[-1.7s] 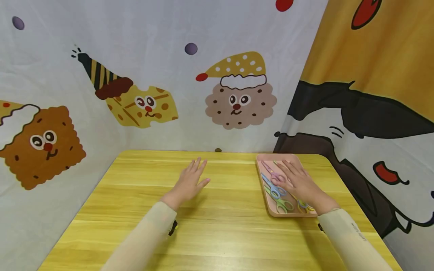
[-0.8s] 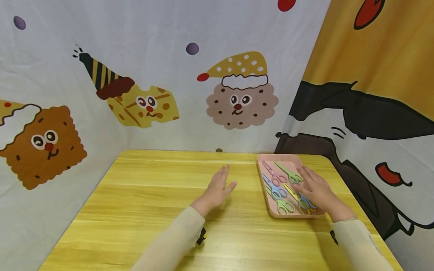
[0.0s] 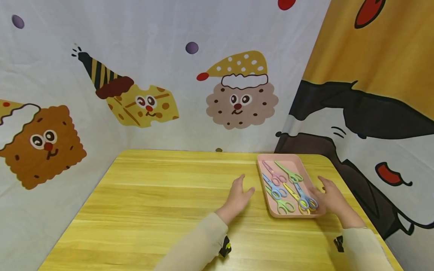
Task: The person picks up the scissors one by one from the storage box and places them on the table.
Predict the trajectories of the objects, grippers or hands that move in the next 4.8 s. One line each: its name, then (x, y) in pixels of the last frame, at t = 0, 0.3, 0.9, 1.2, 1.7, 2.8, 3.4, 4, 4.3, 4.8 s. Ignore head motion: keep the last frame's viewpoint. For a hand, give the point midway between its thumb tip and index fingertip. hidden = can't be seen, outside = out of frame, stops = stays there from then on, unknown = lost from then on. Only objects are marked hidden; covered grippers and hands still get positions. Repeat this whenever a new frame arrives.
pink storage tray: (290, 186) (290, 186) (290, 186) (290, 186) (290, 186) (289, 186) (285, 186) (280, 185) (277, 186) (274, 186)
left hand: (250, 180) (257, 184) (265, 191) (267, 190) (268, 191) (267, 192) (263, 192) (257, 193) (255, 193) (251, 193)
right hand: (317, 182) (320, 186) (322, 191) (322, 193) (322, 194) (320, 196) (316, 197) (311, 197) (308, 197) (304, 197)

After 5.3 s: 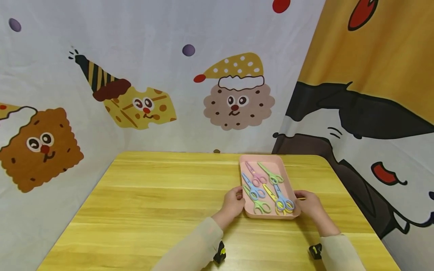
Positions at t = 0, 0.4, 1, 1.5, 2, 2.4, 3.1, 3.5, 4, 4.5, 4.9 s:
pink storage tray: (268, 187) (264, 186) (259, 187) (254, 186) (249, 186) (244, 186) (239, 186) (235, 186) (232, 186) stops
left hand: (245, 194) (241, 193) (235, 194) (230, 194) (225, 194) (220, 194) (215, 194) (212, 194) (208, 195) stops
right hand: (297, 198) (294, 198) (288, 197) (282, 197) (277, 197) (272, 197) (267, 197) (264, 197) (260, 197) stops

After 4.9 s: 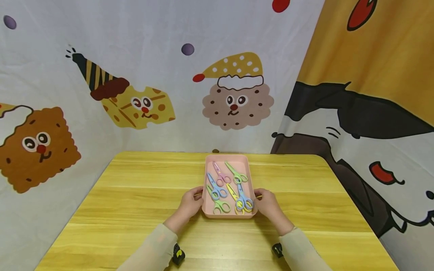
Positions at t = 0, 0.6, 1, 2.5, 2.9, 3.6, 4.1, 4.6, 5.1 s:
right hand: (256, 197) (256, 196) (255, 196) (241, 183) (230, 181) (215, 183) (212, 186) stops

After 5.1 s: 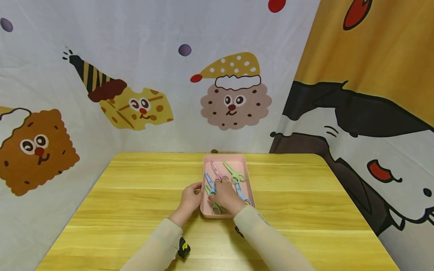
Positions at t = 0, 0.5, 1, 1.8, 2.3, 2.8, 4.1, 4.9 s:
light blue scissors: (213, 186) (213, 186) (213, 186) (214, 186) (215, 182) (215, 179) (229, 175) (238, 172)
right hand: (213, 189) (213, 190) (214, 196) (215, 197) (217, 190) (218, 186) (232, 180) (242, 177)

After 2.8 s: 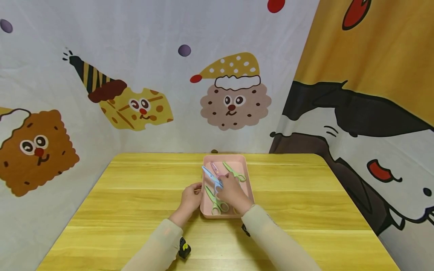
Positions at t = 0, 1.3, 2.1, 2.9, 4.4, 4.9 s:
light blue scissors: (215, 179) (229, 175) (238, 172) (247, 171) (260, 169) (262, 170)
right hand: (218, 186) (232, 180) (242, 178) (248, 175) (263, 174) (265, 174)

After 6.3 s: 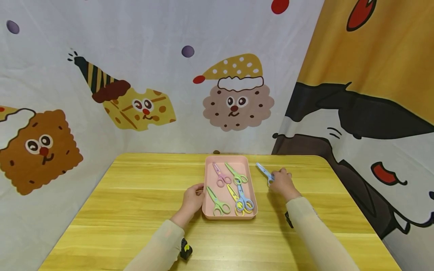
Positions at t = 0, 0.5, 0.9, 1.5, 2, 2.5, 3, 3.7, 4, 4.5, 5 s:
right hand: (273, 180) (272, 182) (272, 182) (272, 182) (271, 183) (271, 184) (271, 184) (268, 177) (264, 171) (255, 168) (244, 168)

